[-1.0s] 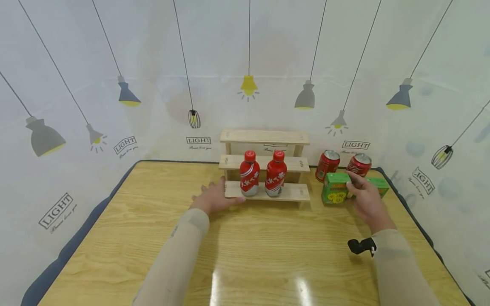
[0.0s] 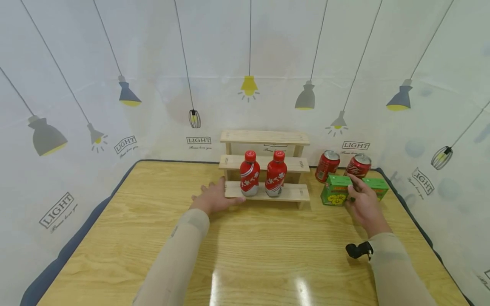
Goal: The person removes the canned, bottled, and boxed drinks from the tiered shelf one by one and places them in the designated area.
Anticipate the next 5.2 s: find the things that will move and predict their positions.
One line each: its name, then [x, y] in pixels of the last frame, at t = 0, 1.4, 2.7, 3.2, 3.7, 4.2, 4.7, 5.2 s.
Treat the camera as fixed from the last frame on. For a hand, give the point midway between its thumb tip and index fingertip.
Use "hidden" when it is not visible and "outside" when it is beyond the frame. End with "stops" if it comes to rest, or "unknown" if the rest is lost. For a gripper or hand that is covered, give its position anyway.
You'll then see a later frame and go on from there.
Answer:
red drink bottle: [276, 175] [276, 175] [277, 175] [279, 182] [283, 186] [291, 195] [308, 203] [323, 209]
right hand: [343, 174] [328, 154] [276, 165] [279, 172] [283, 176] [290, 185] [307, 192] [321, 197]

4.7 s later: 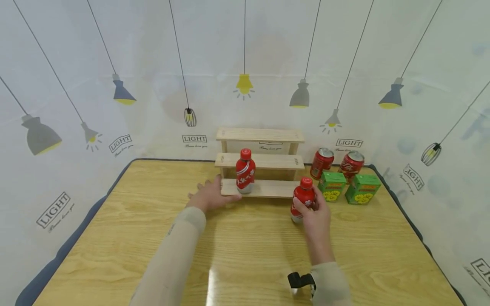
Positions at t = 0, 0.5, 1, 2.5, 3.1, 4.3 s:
red drink bottle: [303, 200] [317, 206] [336, 209] [382, 216] stops
right hand: [301, 189] [316, 194] [334, 197] [383, 201] [388, 203] [276, 142]

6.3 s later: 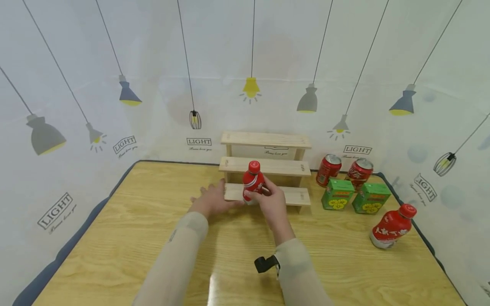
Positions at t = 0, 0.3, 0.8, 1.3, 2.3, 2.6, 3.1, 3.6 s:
red drink bottle: [253, 183] [254, 186] [265, 190] [286, 194] [337, 213] [346, 216] [355, 220] [357, 220]
right hand: [253, 180] [254, 183] [264, 187] [282, 193] [332, 207] [341, 210] [350, 212] [352, 213]

